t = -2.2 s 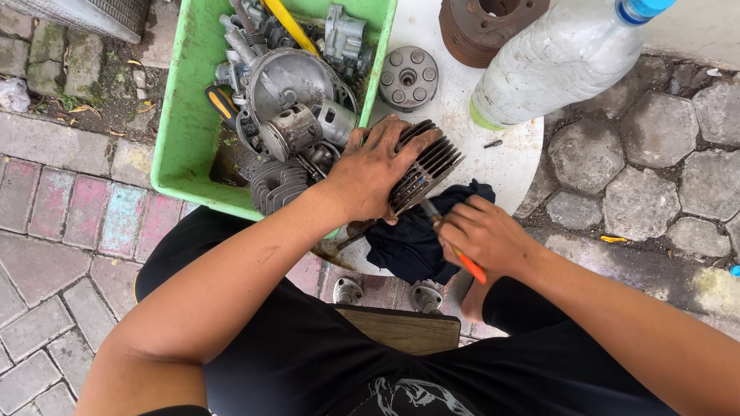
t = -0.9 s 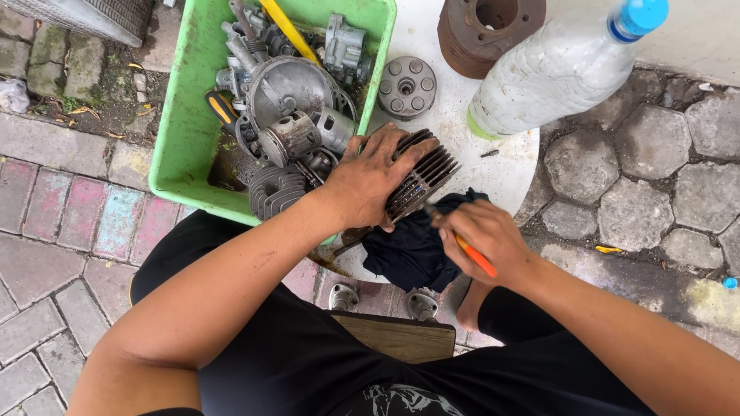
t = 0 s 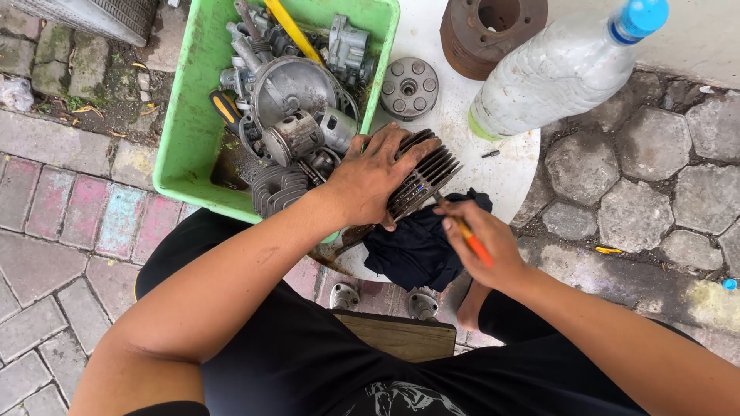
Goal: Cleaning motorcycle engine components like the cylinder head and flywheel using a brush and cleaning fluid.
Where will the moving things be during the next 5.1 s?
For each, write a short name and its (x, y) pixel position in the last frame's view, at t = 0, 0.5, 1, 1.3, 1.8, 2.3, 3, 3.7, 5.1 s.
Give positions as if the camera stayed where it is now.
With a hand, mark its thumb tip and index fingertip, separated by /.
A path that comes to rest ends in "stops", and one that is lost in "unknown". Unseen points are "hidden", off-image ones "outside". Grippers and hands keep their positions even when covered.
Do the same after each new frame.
paintbrush with orange-tipped wooden handle: (462, 228) (439, 249) (457, 242) (444, 250) (508, 265) (529, 187) (523, 209) (520, 203) (508, 227)
left hand: (389, 237)/(432, 142) (390, 241)/(428, 145) (393, 229)/(423, 163) (394, 229)/(421, 165) (387, 225)/(423, 159) (440, 232)/(427, 137) (426, 207)/(426, 141) (428, 208)/(429, 140) (436, 223)/(438, 135)
right hand: (446, 224)/(444, 218) (420, 257)/(429, 240) (440, 248)/(449, 234) (422, 249)/(428, 243) (482, 249)/(491, 252) (508, 178)/(518, 173) (512, 193)/(521, 211) (511, 188)/(510, 203) (496, 213)/(494, 216)

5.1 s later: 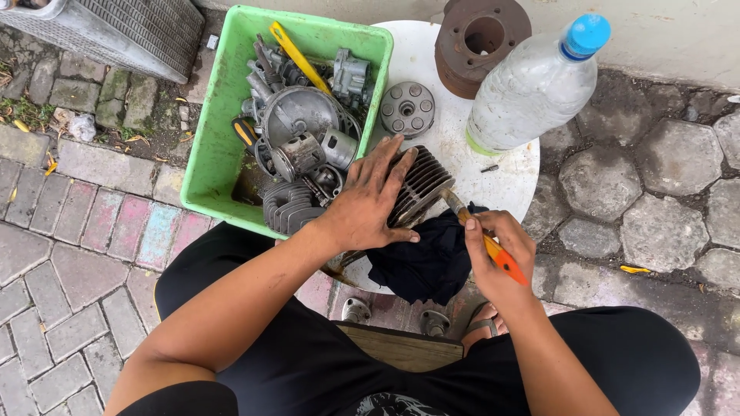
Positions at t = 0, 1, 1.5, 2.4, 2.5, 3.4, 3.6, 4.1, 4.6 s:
paintbrush with orange-tipped wooden handle: (483, 237) (363, 98) (291, 80) (247, 91) (188, 89) (225, 98) (252, 98) (283, 98) (290, 100)
large plastic bottle with blue cap: (533, 92) (532, 104) outside (422, 107) (374, 90) (578, 50) (591, 61) (577, 89) (580, 95)
left hand: (420, 235)/(414, 153) (346, 155)/(343, 145) (301, 140)/(311, 137) (402, 185)/(376, 105) (356, 148)/(317, 88) (294, 130)/(267, 133) (309, 142)/(315, 125) (334, 146)/(318, 126) (338, 149)/(321, 127)
right hand: (471, 224)/(471, 227) (507, 110)/(599, 59) outside (526, 178)/(536, 173) (503, 177)/(503, 169) (476, 123)/(576, 98) (499, 126)/(610, 110) (488, 148)/(590, 113) (502, 145)/(606, 113)

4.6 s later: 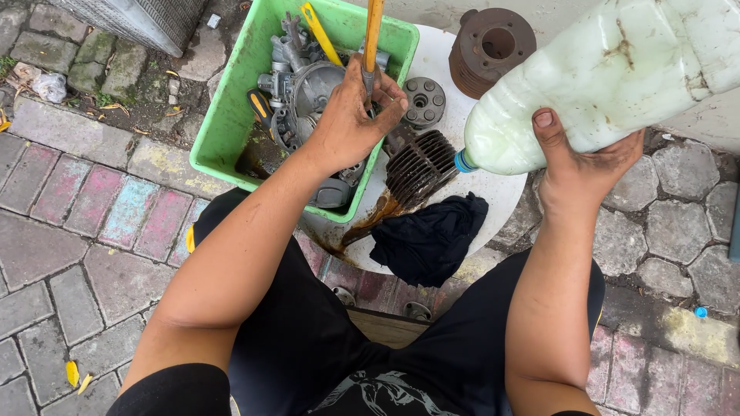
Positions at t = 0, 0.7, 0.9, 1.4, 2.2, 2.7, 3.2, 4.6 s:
paintbrush with orange-tipped wooden handle: (371, 49) (373, 51) (377, 53) (406, 65) (440, 83) (515, 213) (499, 214) (457, 236)
large plastic bottle with blue cap: (601, 83) (609, 83) (616, 86) (558, 126) (512, 103) stops
left hand: (407, 99)/(389, 80) (405, 101)/(386, 76) (406, 103)/(390, 73) (424, 123)/(404, 105) (430, 133)/(411, 139) (472, 226)/(471, 195) (447, 174)/(453, 150) (444, 165)/(455, 144)
right hand: (543, 114)/(634, 88) (554, 110)/(640, 87) (583, 100)/(653, 97) (581, 123)/(565, 115) (595, 114)/(529, 98) (497, 202)/(484, 200) (494, 204)/(485, 201) (449, 243)/(447, 240)

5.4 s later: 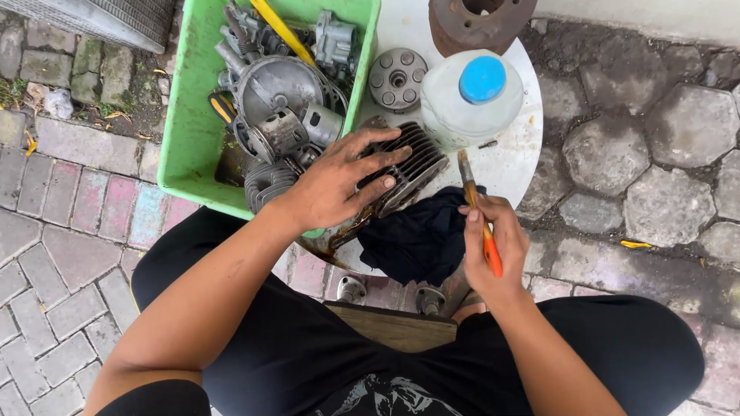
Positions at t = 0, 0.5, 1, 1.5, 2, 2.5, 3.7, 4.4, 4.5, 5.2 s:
paintbrush with orange-tipped wooden handle: (479, 214) (442, 242) (455, 213) (447, 218) (447, 226) (417, 266) (405, 269) (476, 216) (465, 231) (438, 237)
right hand: (476, 215)/(469, 212) (435, 242)/(432, 241) (445, 203)/(437, 195) (436, 206)/(426, 214) (439, 219)/(433, 227) (414, 266)/(404, 264) (399, 270)/(391, 260) (467, 222)/(458, 218) (460, 227)/(450, 221) (428, 235)/(428, 234)

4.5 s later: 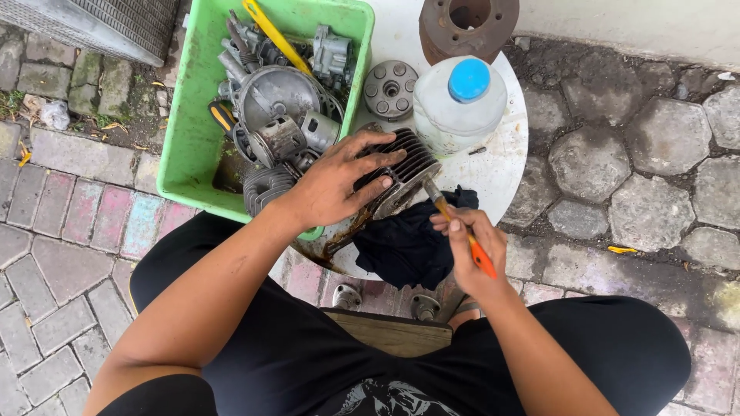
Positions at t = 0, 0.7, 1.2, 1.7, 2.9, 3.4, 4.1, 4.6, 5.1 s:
paintbrush with orange-tipped wooden handle: (458, 226) (433, 235) (425, 239) (412, 255) (446, 217) (435, 231) (424, 228) (428, 228) (422, 241)
dark finned engine cylinder: (400, 169) (399, 168) (400, 167) (401, 167) (397, 170) (378, 187) (379, 191) stops
left hand: (388, 177)/(405, 158) (388, 179)/(405, 158) (389, 177)/(407, 156) (389, 177)/(404, 157) (386, 179)/(403, 159) (376, 186)/(393, 169) (377, 193)/(394, 171) stops
right hand: (453, 223)/(443, 218) (423, 233)/(422, 233) (417, 241)/(415, 238) (401, 250)/(399, 250) (443, 213)/(444, 226) (430, 218)/(441, 243) (415, 219)/(411, 225) (422, 217)/(415, 217) (413, 228)/(406, 234)

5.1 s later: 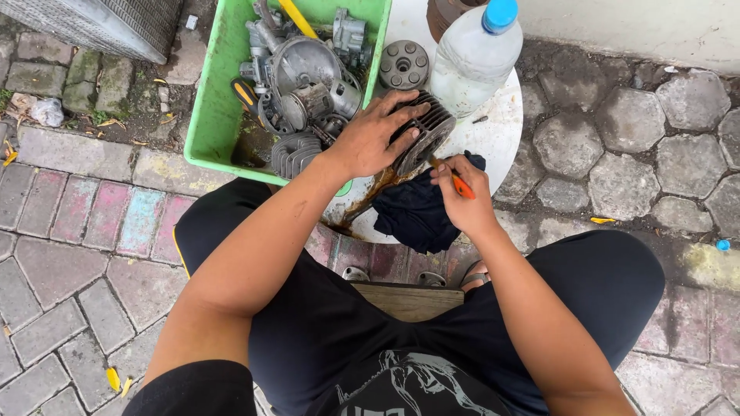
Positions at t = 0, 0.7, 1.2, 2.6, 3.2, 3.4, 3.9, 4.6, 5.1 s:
paintbrush with orange-tipped wooden handle: (451, 177) (445, 183) (456, 165) (481, 158) (471, 166) (477, 170) (462, 177) stops
dark finned engine cylinder: (417, 129) (417, 130) (417, 129) (437, 113) (439, 103) stops
left hand: (416, 127)/(429, 109) (416, 128)/(430, 109) (416, 127)/(432, 108) (447, 133)/(437, 99) (446, 132)/(438, 96) (444, 133)/(439, 95) stops
right hand: (443, 164)/(436, 172) (437, 173)/(429, 171) (446, 153)/(437, 155) (486, 148)/(473, 153) (460, 163)/(460, 160) (474, 166)/(469, 177) (456, 175)/(455, 177) stops

